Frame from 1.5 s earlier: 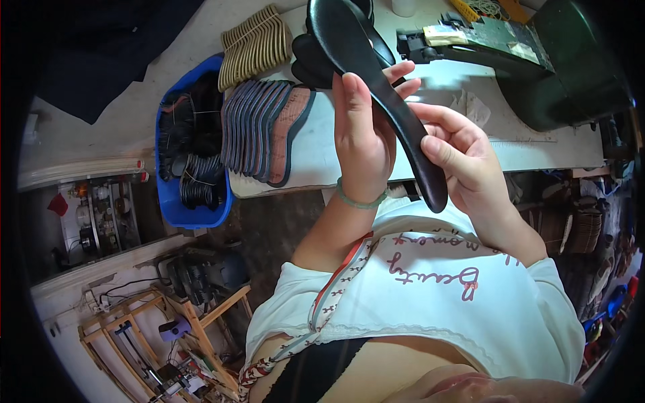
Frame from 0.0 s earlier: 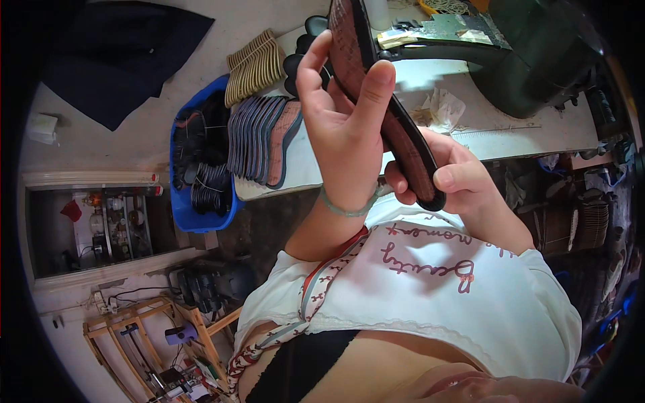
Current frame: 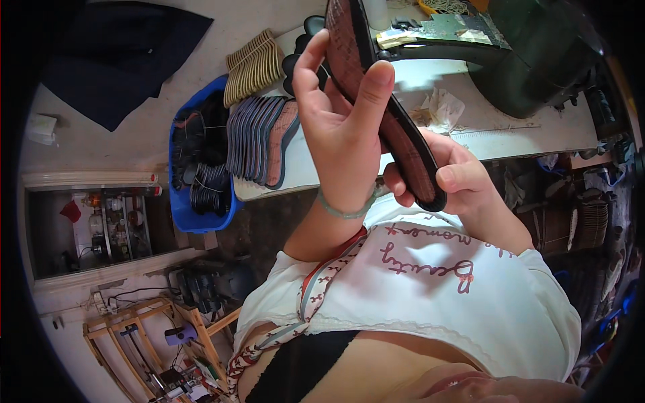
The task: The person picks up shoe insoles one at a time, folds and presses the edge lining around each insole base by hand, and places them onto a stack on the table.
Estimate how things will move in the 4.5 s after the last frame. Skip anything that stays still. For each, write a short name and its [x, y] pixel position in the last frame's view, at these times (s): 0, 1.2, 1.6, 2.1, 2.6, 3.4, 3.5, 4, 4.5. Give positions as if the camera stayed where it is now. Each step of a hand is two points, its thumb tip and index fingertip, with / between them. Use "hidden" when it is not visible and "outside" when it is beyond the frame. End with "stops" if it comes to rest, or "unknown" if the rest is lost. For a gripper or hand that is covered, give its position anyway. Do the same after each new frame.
black-lined insole with pink base: [381, 106] [363, 80] [367, 61] [374, 71] [357, 48] [333, 61] [336, 61] [361, 65] [369, 74]
left hand: [383, 66]/[331, 39] [346, 67]/[359, 42] [345, 67]/[369, 54] [349, 61]/[376, 57] [356, 65]/[387, 58] [367, 68]/[373, 64] [370, 67]/[371, 63] [393, 84]/[389, 76] [393, 109]/[390, 83]
right hand: [445, 174]/[379, 132] [402, 166]/[388, 98] [413, 133]/[416, 80] [409, 157]/[402, 87] [398, 185]/[394, 101] [433, 113]/[419, 113] [434, 114]/[419, 116] [422, 135]/[418, 138] [414, 142]/[417, 154]

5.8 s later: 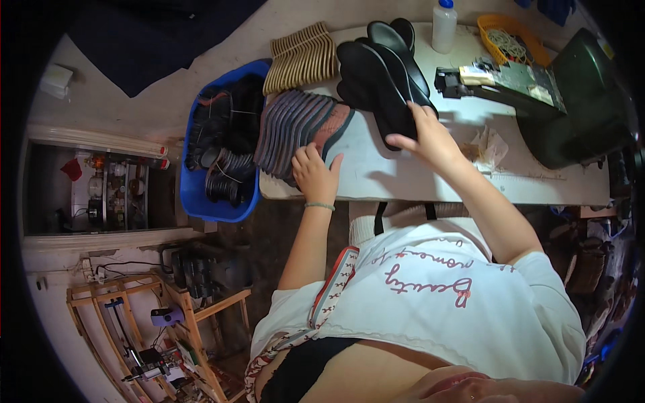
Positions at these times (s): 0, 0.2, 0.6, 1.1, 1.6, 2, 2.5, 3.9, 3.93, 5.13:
black-lined insole with pink base: [383, 96] [375, 95] [361, 79] stops
black-lined insole with pink base: [326, 131] [319, 131] [280, 130] [421, 117] [461, 151] [463, 155] [433, 114] [412, 92] [415, 89] [467, 72]
left hand: [334, 155]/[314, 146] [315, 155]/[311, 154] [287, 155]/[285, 159] [410, 163]/[384, 131] [437, 130]/[445, 120] [453, 136]/[459, 126] [451, 127]/[432, 97] [435, 100]/[413, 82] [434, 97]/[413, 80] [452, 54]/[454, 56]
right hand: [394, 137]/[409, 111] [394, 164]/[393, 123] [377, 144]/[373, 113] [421, 151]/[413, 145] [455, 166]/[451, 137] [466, 163]/[467, 117] [454, 131]/[452, 128] [441, 161]/[437, 154] [441, 161]/[432, 149] [493, 109]/[475, 111]

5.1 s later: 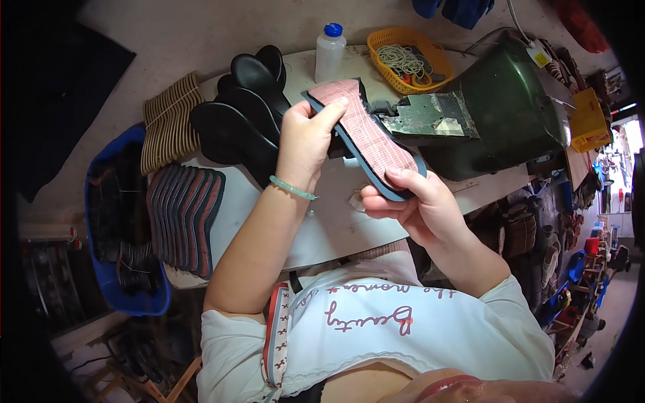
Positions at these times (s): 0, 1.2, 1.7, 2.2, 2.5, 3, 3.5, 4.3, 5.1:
black-lined insole with pink base: [363, 136] [347, 127] [330, 121] [310, 176] [335, 192] [382, 188] [349, 153] [337, 133] [330, 120]
left hand: [342, 102]/[345, 100] [344, 124]/[342, 114] [343, 118]/[337, 113] [347, 136]/[337, 142] [354, 127]/[340, 144] [357, 121]/[328, 147] [321, 86]/[303, 99] [327, 96]/[284, 88] [340, 107]/[322, 106]
right hand: [396, 172]/[374, 172] [366, 132]/[345, 137] [363, 126]/[349, 138] [362, 140]/[353, 156] [366, 136]/[358, 146] [407, 187]/[391, 190] [384, 144]/[369, 149] [360, 157]/[343, 161] [359, 136]/[343, 145]

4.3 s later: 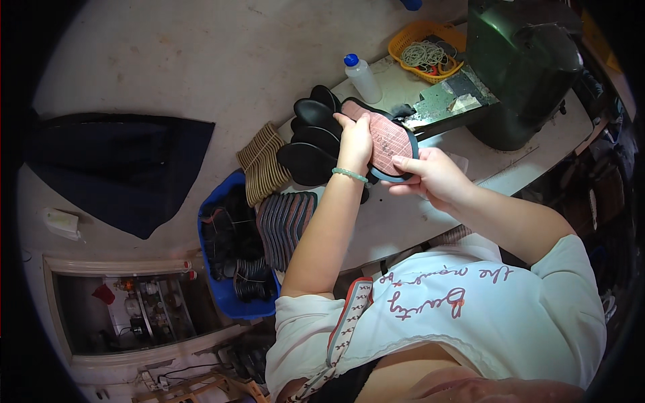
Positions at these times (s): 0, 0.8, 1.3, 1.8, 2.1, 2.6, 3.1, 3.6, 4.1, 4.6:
black-lined insole with pink base: [383, 141] [369, 132] [372, 170] [401, 168] [404, 159] [373, 157] [348, 202] [353, 206] [364, 224] [360, 222]
left hand: [368, 114]/[338, 118] [374, 121]/[365, 124] [375, 132]/[370, 151] [374, 134]/[386, 152] [375, 126]/[375, 155] [340, 110]/[355, 127] [306, 170]/[361, 150] [395, 216]/[354, 166] [390, 221]/[364, 189] [374, 215]/[377, 188]
right hand: [396, 156]/[387, 163] [391, 140]/[385, 150] [390, 144]/[391, 157] [404, 160]/[400, 173] [418, 160]/[412, 176] [390, 148]/[376, 164] [404, 217]/[381, 214] [407, 204]/[396, 196] [415, 205]/[405, 207] [395, 230]/[400, 216]

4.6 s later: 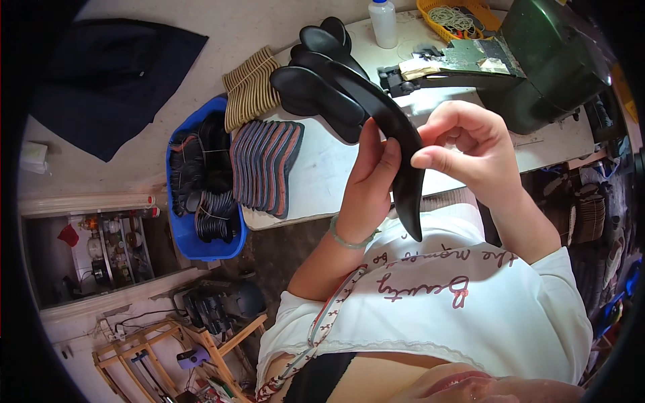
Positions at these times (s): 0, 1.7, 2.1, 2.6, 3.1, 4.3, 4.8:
black-lined insole with pink base: [393, 126] [313, 116] stops
black-lined insole with pink base: [285, 166] [286, 143] [380, 152] [406, 136] [411, 155] [406, 155] [433, 161]
left hand: [390, 139]/[394, 113] [316, 170]/[310, 182] [388, 166]/[354, 135] [413, 344]/[430, 340] [482, 388]/[503, 365] [436, 213]/[409, 161] [416, 155]/[423, 132]
right hand: [423, 154]/[430, 140] [375, 186]/[368, 163] [408, 143]/[396, 132] [417, 144]/[401, 133] [422, 147]/[406, 133] [421, 163]/[412, 146] [440, 166]/[423, 118]

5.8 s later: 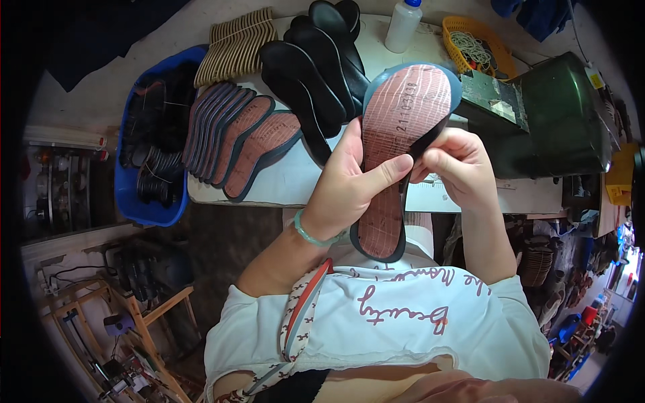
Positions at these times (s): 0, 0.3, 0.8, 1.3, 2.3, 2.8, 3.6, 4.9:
black-lined insole with pink base: [396, 156] [398, 161] [388, 164] [382, 137] [403, 178] [383, 142] [396, 102] [403, 99]
left hand: [410, 158]/[397, 115] [411, 157]/[403, 115] [403, 146]/[399, 117] [405, 147]/[381, 111] [408, 164]/[416, 134] [399, 146]/[381, 112] [376, 80]/[392, 74] [396, 57]/[393, 55]
right hand: [423, 163]/[421, 155] [411, 182]/[407, 157] [408, 187]/[406, 163] [392, 174]/[400, 172] [411, 201]/[404, 153] [399, 171]/[403, 161] [419, 149]/[400, 145] [427, 135]/[407, 131]

